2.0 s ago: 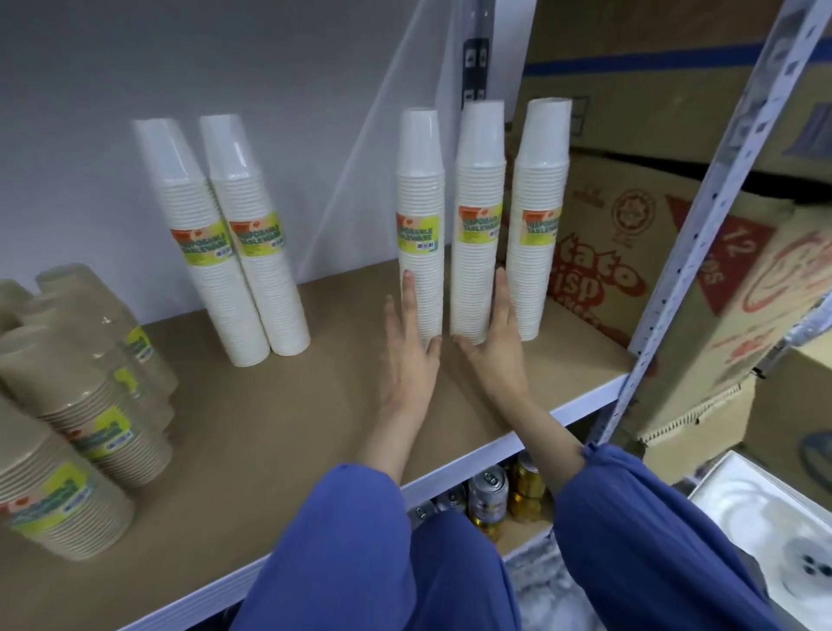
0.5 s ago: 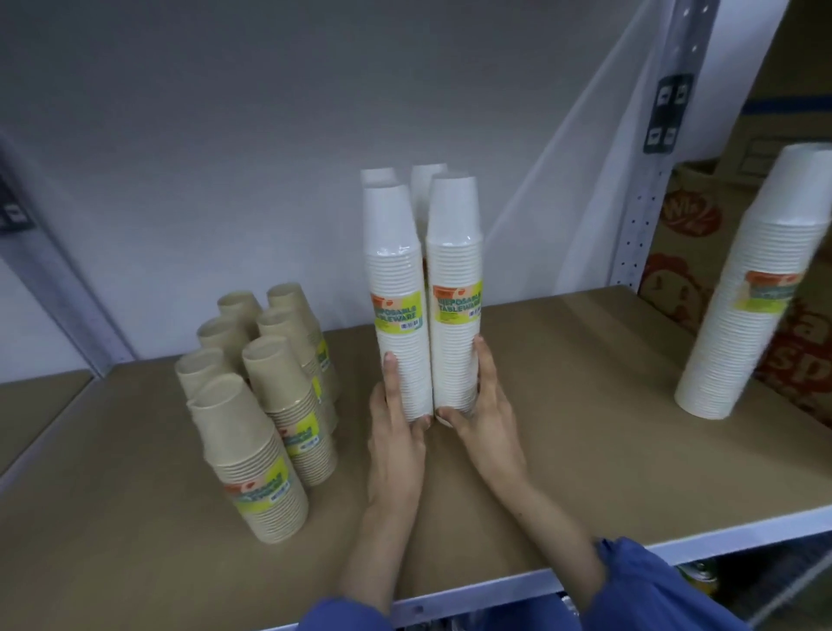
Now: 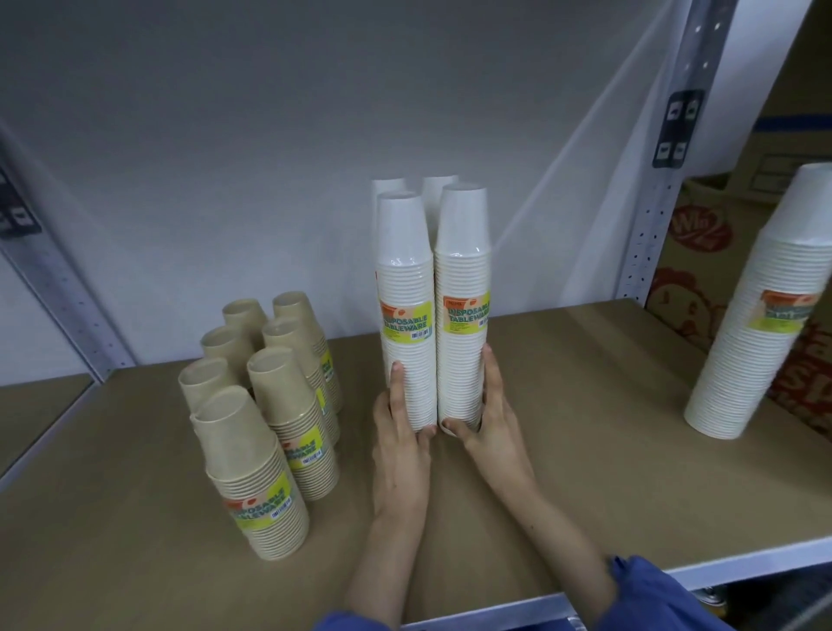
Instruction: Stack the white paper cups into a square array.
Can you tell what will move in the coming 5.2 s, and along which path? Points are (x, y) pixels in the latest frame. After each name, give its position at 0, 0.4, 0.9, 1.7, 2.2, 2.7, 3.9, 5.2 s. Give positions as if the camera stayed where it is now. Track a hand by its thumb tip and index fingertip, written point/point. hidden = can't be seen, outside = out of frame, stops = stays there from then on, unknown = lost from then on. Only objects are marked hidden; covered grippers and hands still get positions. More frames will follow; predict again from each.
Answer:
tall stack of white paper cups: (776, 311) (776, 311) (776, 311) (776, 311) (768, 308) (752, 310) (452, 344) (442, 340)
left hand: (435, 419)/(398, 355) (432, 413)/(399, 360) (431, 413)/(394, 356) (451, 426)/(429, 373) (557, 443)/(550, 411) (551, 453)/(548, 421) (423, 477)/(422, 442) (424, 473)/(423, 441)
right hand: (447, 416)/(469, 350) (442, 412)/(476, 343) (442, 409)/(473, 339) (544, 412)/(573, 367) (668, 406)/(770, 354) (694, 401)/(779, 344) (428, 444)/(477, 373) (439, 454)/(467, 378)

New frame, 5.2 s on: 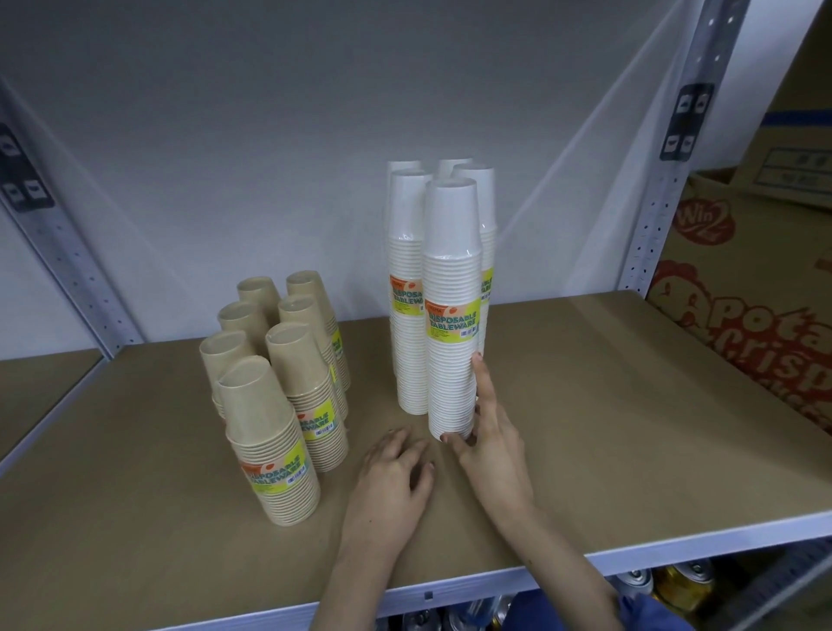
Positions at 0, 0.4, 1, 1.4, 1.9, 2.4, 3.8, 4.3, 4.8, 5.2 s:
left hand: (431, 448)/(429, 419) (430, 449)/(427, 420) (430, 448)/(429, 419) (431, 449)/(430, 420) (427, 438)/(398, 397) (427, 420)/(390, 380) (423, 419)/(391, 381) (423, 418)/(391, 380) (417, 502)/(425, 451) (305, 577)/(330, 524)
right hand: (445, 431)/(477, 357) (445, 430)/(482, 353) (446, 432)/(489, 353) (447, 432)/(490, 354) (446, 436)/(504, 355) (464, 434)/(481, 365) (461, 431)/(472, 365) (461, 432)/(474, 366) (448, 455)/(451, 439) (311, 530)/(371, 414)

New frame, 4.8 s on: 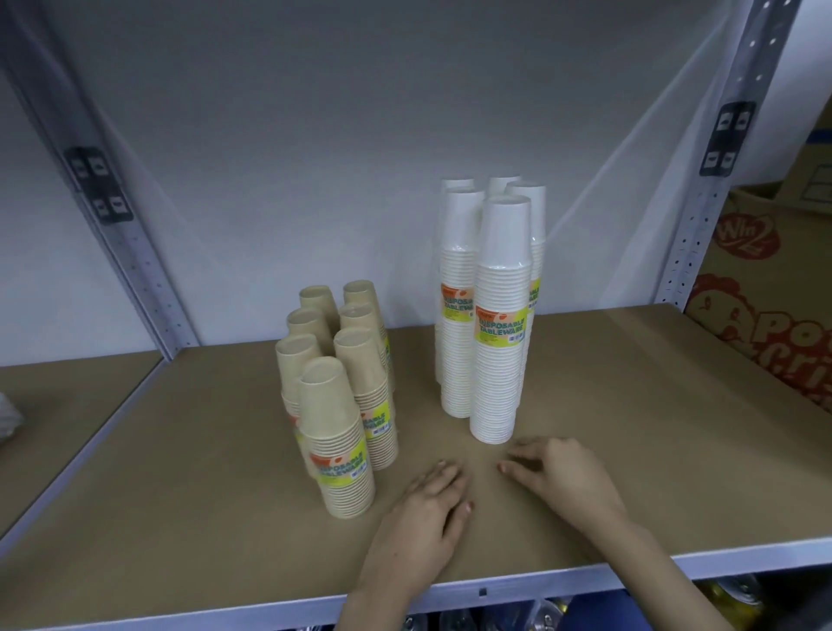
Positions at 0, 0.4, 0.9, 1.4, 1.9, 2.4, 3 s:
left hand: (474, 500)/(474, 454) (375, 563)/(391, 518) (314, 521)/(280, 443) (309, 523)/(300, 427) stops
right hand: (497, 458)/(497, 444) (379, 520)/(421, 417) (352, 514)/(401, 409) (348, 512)/(390, 408) (342, 510)/(386, 407) (347, 507)/(389, 406) (348, 508)/(394, 404)

